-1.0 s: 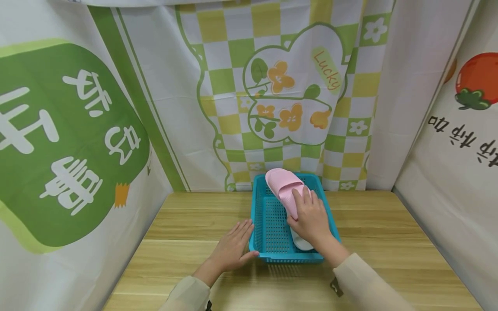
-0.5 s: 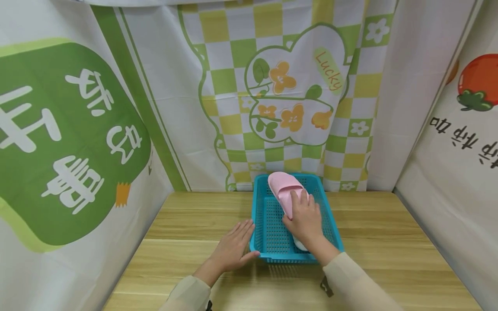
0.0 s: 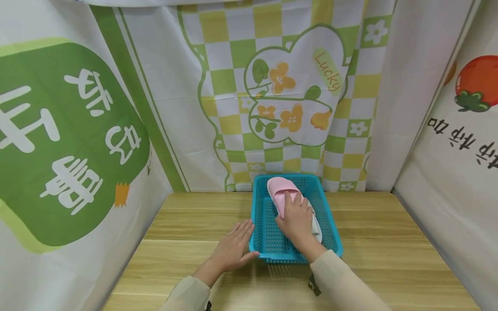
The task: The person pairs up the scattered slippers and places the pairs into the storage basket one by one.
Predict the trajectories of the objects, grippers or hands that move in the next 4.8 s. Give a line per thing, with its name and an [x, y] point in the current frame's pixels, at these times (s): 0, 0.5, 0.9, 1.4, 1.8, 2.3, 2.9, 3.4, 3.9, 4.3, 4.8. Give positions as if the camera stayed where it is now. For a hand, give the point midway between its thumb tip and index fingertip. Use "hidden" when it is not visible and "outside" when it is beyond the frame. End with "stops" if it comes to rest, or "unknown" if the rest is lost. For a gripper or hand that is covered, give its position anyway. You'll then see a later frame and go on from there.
pink slipper: [286, 201] [283, 206] [281, 209] [279, 211] [278, 214] [277, 216] stops
right hand: [276, 202] [271, 204] [269, 206] [265, 207] [262, 210] [260, 211] [260, 213] [260, 214] stops

